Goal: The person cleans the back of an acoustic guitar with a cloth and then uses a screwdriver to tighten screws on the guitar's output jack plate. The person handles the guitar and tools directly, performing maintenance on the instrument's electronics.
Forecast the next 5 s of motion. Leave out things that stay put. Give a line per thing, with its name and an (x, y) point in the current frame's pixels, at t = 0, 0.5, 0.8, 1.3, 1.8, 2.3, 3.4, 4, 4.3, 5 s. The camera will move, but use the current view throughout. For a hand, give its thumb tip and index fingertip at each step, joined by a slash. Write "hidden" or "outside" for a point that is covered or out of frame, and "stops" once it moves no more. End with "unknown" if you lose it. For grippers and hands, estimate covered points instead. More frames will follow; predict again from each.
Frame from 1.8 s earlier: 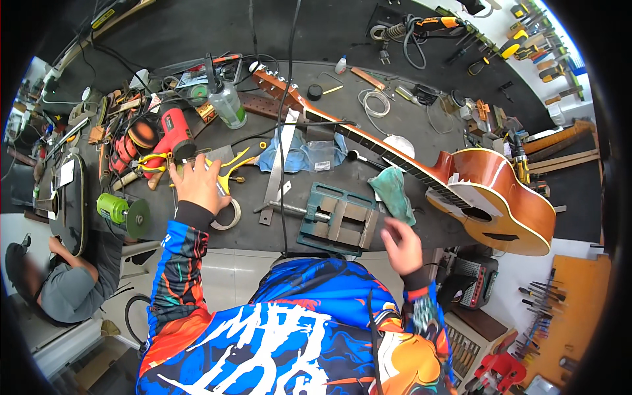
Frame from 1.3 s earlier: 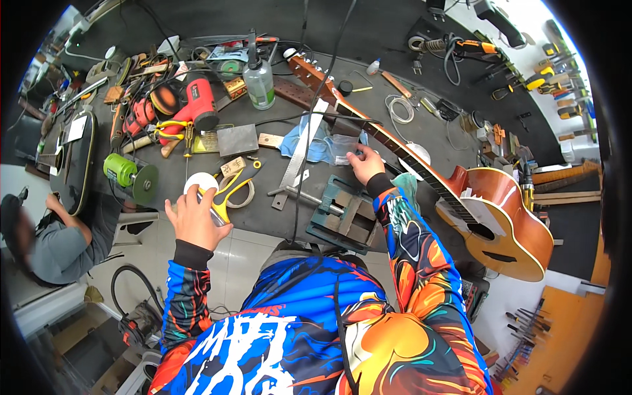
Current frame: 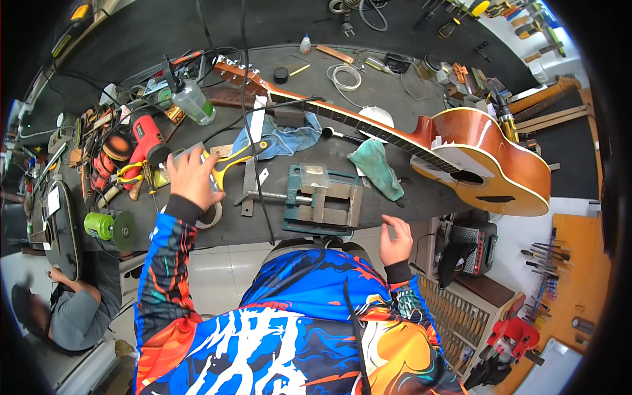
green cloth: (375, 166) (375, 166) (375, 166) (375, 166) (383, 164) (306, 144) (325, 137) (308, 136) stops
yellow-handled shears: (232, 162) (261, 145) (256, 143) stops
left hand: (218, 196)/(215, 157) (233, 172)/(240, 137) (226, 174)/(228, 136) (355, 201)/(373, 177) (367, 159)/(384, 155) (290, 137)/(311, 127) (329, 162)/(341, 149) (365, 251)/(372, 238) (384, 245)/(386, 234) (306, 315)/(297, 310)
right hand: (386, 226)/(384, 218) (395, 255)/(397, 247) (397, 267)/(399, 259) (400, 294)/(402, 289) (377, 333)/(377, 331) (372, 323)/(371, 319) (367, 322)/(365, 321) (388, 310)/(386, 308) (423, 295)/(421, 293) (428, 261)/(427, 257)

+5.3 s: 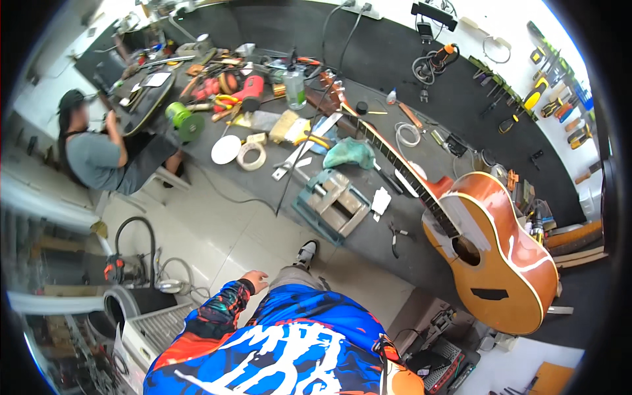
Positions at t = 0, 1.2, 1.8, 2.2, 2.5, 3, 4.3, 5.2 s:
black and yellow screwdriver: hidden hidden hidden hidden (510, 276) (510, 276) (514, 356) outside
left hand: (266, 285)/(264, 276) (229, 263)/(225, 258) (250, 239)/(251, 230) (296, 240)/(297, 231) (312, 265)/(311, 255) (296, 317)/(290, 306) (490, 198)/(494, 198) (472, 210)/(474, 210)
right hand: (378, 344)/(380, 342) (390, 274)/(395, 268) (395, 273)/(400, 265) (440, 348)/(449, 342) (474, 338)/(482, 332) (489, 319)/(493, 314) (508, 358)/(517, 355) outside

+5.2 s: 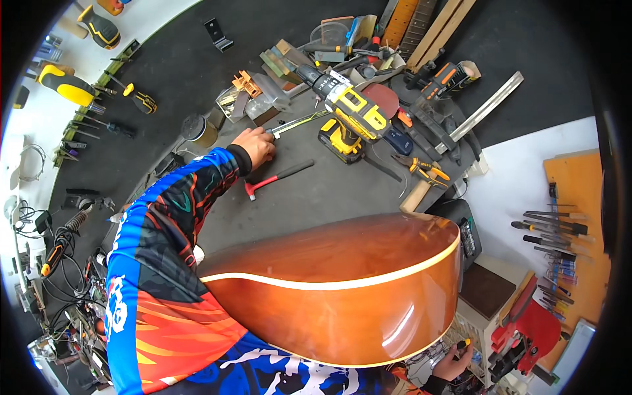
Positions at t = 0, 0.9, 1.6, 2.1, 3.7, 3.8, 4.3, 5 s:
black and yellow screwdriver: (463, 347) (520, 313) (561, 211) (535, 222) (546, 227) (543, 227) (531, 229) (533, 229)
tiny screw: hidden (253, 123) (471, 226) (484, 232) (480, 239) (478, 241) (461, 244) (458, 244)
left hand: (268, 159)/(269, 154) (253, 114)/(250, 82) (456, 240)/(483, 209) (461, 239)/(500, 179) (468, 239)/(495, 197) (466, 238)/(494, 199) (446, 233)/(476, 200) (439, 235)/(468, 223)
right hand: (457, 349)/(472, 343) (511, 315)/(527, 308) (572, 218)/(577, 186) (545, 241)/(557, 197) (544, 239)/(567, 209) (543, 237)/(563, 206) (530, 243)/(550, 209) (539, 241)/(544, 206)

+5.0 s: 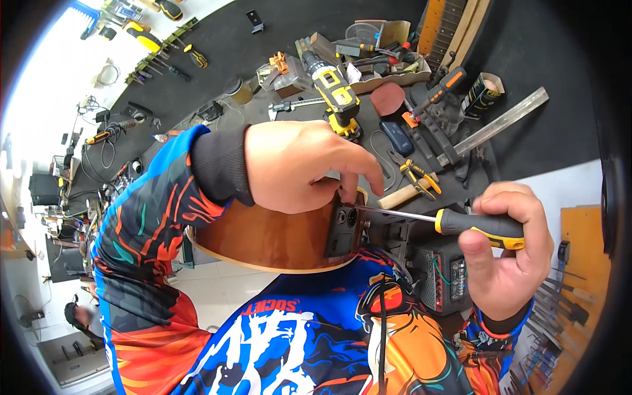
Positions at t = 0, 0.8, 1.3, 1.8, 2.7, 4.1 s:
left hand: (320, 180)/(372, 190) (324, 179)/(373, 189) (362, 206)/(386, 188) (394, 216)/(399, 202) (393, 220)/(396, 213) (394, 229)/(401, 209)
right hand: (461, 239)/(492, 199) (504, 217)/(496, 158) (503, 208)/(499, 150) (482, 244)/(490, 156) (480, 250)/(492, 210) (508, 233)/(519, 221)

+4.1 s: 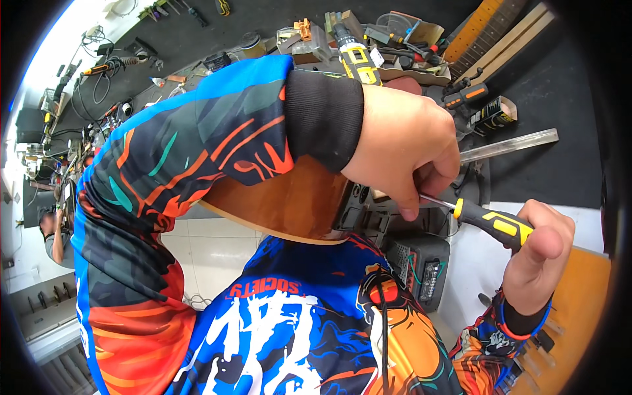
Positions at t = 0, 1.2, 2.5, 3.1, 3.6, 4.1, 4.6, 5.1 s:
black and yellow screwdriver: (476, 216) (473, 220) (463, 218) (464, 215) (474, 215) (501, 206) (493, 228) (494, 237)
left hand: (409, 214)/(416, 196) (401, 198)/(411, 197) (289, 272)/(343, 234) unknown
right hand: (527, 237)/(522, 235) (487, 239)/(509, 220) (470, 230)/(481, 206) (459, 219)/(474, 204) (463, 223)/(482, 209) (485, 219)/(505, 199) (470, 239)/(500, 230) (474, 252)/(501, 229)

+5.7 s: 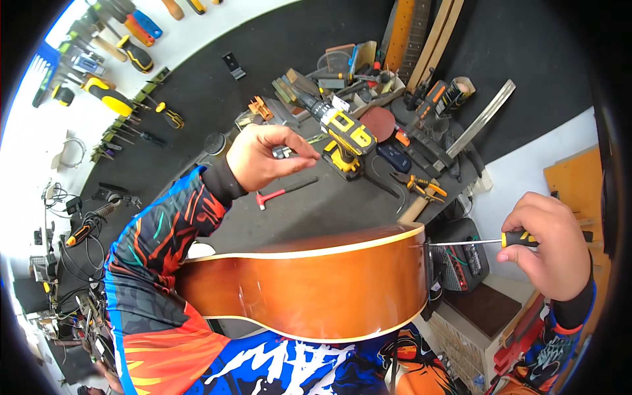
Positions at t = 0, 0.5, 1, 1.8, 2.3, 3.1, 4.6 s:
black and yellow screwdriver: (513, 239) (553, 283) (551, 293) (552, 258) (532, 230) (507, 234) (490, 230)
tiny screw: (318, 160) (360, 220) (446, 264) (455, 222) (457, 234) (430, 247) hidden
left hand: (309, 163)/(305, 156) (346, 229)/(358, 165) (430, 272)/(458, 210) (442, 227)/(460, 198) (455, 234)/(462, 223) (424, 221)/(448, 218) (450, 258)/(446, 242)
right hand: (505, 259)/(518, 237) (525, 304)/(561, 265) (534, 304)/(566, 285) (537, 271)/(562, 250) (520, 242)/(531, 228) (501, 245)/(512, 230) (491, 239)/(501, 224)

